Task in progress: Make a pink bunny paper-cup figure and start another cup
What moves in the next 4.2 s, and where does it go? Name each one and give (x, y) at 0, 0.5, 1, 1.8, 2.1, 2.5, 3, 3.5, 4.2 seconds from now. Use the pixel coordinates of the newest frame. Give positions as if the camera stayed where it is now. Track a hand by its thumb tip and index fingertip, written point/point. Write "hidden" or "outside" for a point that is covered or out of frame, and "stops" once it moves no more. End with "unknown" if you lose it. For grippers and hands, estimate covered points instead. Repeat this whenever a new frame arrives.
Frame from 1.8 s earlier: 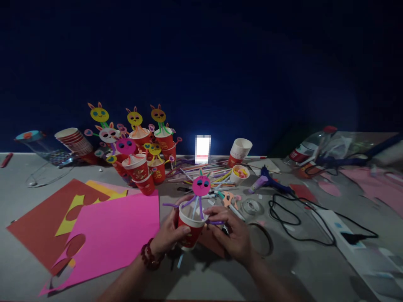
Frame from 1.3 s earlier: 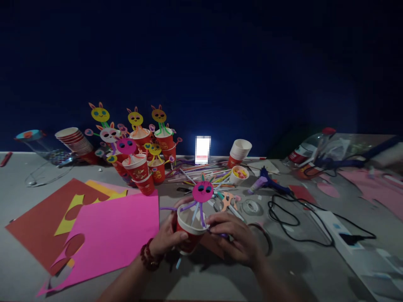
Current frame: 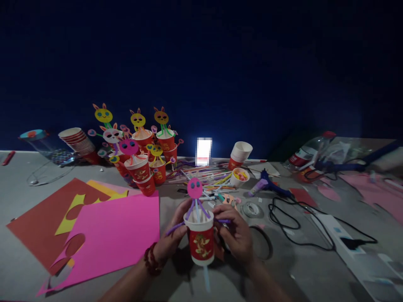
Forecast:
red paper-cup bunny figure with pink head and purple straw arms: (200, 232) (204, 223) (204, 221) (204, 222) (204, 222) (204, 223) (203, 222) stops
left hand: (185, 226)/(191, 199) (190, 221)/(192, 209) (184, 222)/(187, 217) (182, 214)/(184, 211) (183, 211)/(189, 205) (186, 216)/(192, 210) (186, 214)/(190, 210) (181, 213)/(187, 207) (181, 215)/(185, 214)
right hand: (220, 223)/(217, 220) (218, 229)/(216, 207) (207, 232)/(216, 204) (206, 232)/(214, 206) (205, 232)/(213, 206) (206, 232)/(212, 205) (208, 233)/(212, 205) (204, 236)/(210, 206) (208, 232)/(210, 202)

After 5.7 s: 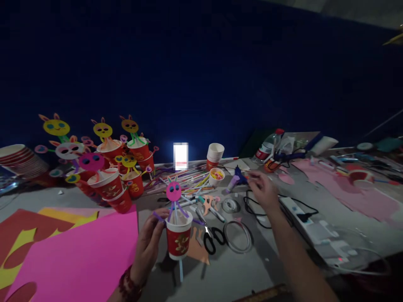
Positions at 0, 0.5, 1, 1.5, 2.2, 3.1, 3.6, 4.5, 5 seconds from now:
red paper-cup bunny figure with pink head and purple straw arms: (179, 232) (179, 231) (182, 231) (184, 235) (191, 236) (191, 237) (191, 237) (184, 238) (186, 235)
dark blue hot glue gun: (241, 178) (241, 178) (267, 169) (255, 193) (223, 259) (226, 265) (227, 266) (255, 212) (265, 185)
left hand: (160, 223)/(165, 217) (162, 222)/(167, 216) (163, 223)/(169, 217) (170, 234)/(176, 223) (175, 246)/(180, 232) (177, 248)/(180, 235) (176, 248)/(179, 235) (169, 239)/(173, 230) (165, 237)/(170, 226)
right hand: (245, 182)/(242, 174) (245, 184)/(241, 176) (259, 174)/(255, 176) unknown

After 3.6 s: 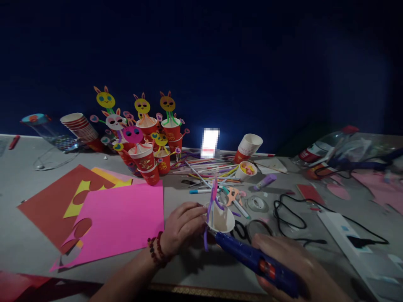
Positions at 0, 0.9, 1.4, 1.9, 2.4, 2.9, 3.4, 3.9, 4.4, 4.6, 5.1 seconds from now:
red paper-cup bunny figure with pink head and purple straw arms: (219, 224) (212, 222) (212, 219) (211, 217) (209, 213) (213, 215) (213, 218) (213, 221) (210, 226) (210, 227) (199, 226)
dark blue hot glue gun: (261, 264) (309, 221) (311, 192) (281, 180) stops
left hand: (202, 228)/(208, 218) (196, 219)/(201, 212) (191, 216)/(198, 207) (192, 213)/(197, 205) (190, 207)/(194, 201) (196, 210)/(198, 205) (197, 210)/(197, 206) (198, 210)/(205, 198) (196, 208)/(206, 202) (198, 209)/(209, 205) (190, 206)/(211, 205)
right hand: (261, 270)/(249, 258) (287, 224)/(268, 221) (305, 198)/(310, 191) (288, 170)/(290, 168) (236, 223)/(219, 185) (214, 224)/(208, 205) (211, 230)/(208, 204) (208, 238)/(210, 205) unknown

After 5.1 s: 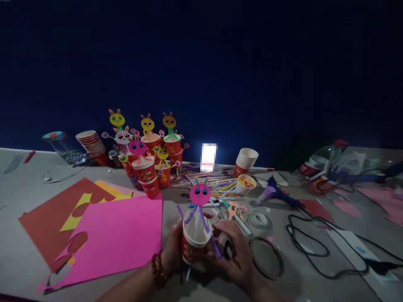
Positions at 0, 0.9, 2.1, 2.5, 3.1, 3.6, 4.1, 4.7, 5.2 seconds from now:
red paper-cup bunny figure with pink head and purple straw arms: (196, 237) (200, 244) (198, 242) (200, 242) (201, 247) (201, 245) (202, 247) (201, 242) (199, 242)
left hand: (187, 215)/(208, 215) (193, 220)/(205, 227) (188, 216)/(206, 220) (190, 216)/(208, 222) (193, 220)/(212, 229) (194, 220)/(207, 224) (197, 224)/(208, 227) (193, 219)/(208, 226) (191, 217)/(210, 225)
right hand: (211, 253)/(214, 227) (217, 248)/(216, 241) (221, 247)/(216, 243) (222, 246)/(218, 245) (223, 245)/(218, 243) (219, 245)/(215, 240) (222, 251)/(212, 241) (225, 249)/(218, 241) (222, 250)/(219, 243)

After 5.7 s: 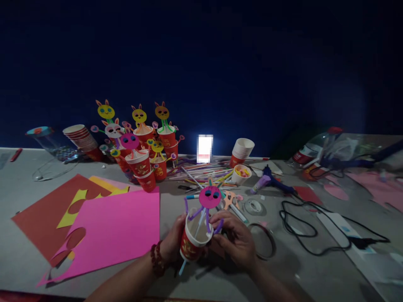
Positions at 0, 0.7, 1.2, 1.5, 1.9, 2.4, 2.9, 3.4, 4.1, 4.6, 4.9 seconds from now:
red paper-cup bunny figure with pink head and purple straw arms: (196, 236) (190, 227) (193, 228) (193, 228) (194, 228) (193, 231) stops
dark blue hot glue gun: (275, 182) (275, 182) (276, 179) (284, 184) (319, 205) (258, 249) (254, 245) (256, 243) (256, 241) (259, 244) (261, 244)
left hand: (189, 211)/(207, 219) (185, 207)/(203, 214) (189, 208)/(203, 213) (187, 206)/(199, 224) (185, 206)/(203, 217) (184, 208)/(203, 222) stops
right hand: (216, 234)/(215, 231) (283, 185)/(281, 174) (272, 179)/(272, 174) unknown

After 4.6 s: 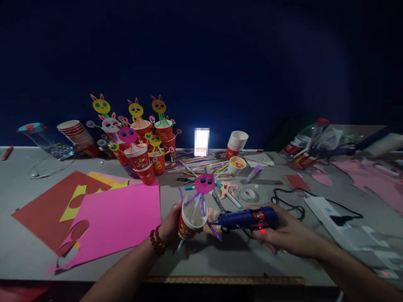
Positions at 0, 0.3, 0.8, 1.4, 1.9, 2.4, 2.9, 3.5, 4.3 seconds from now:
dark blue hot glue gun: (249, 219) (251, 219) (291, 164) (270, 174) stops
left hand: (185, 198)/(200, 210) (184, 198)/(200, 208) (184, 198)/(199, 201) (180, 196)/(199, 206) (181, 196)/(196, 200) (184, 198)/(203, 208) (185, 197)/(200, 203) (187, 198)/(201, 211) (187, 199)/(200, 210)
right hand: (252, 235)/(248, 228) (253, 236)/(248, 229) (283, 173)/(280, 170) (259, 183)/(260, 172) (205, 219)/(202, 211) (208, 219)/(207, 212) (211, 217)/(209, 210) (211, 215)/(207, 204) (211, 217)/(207, 206)

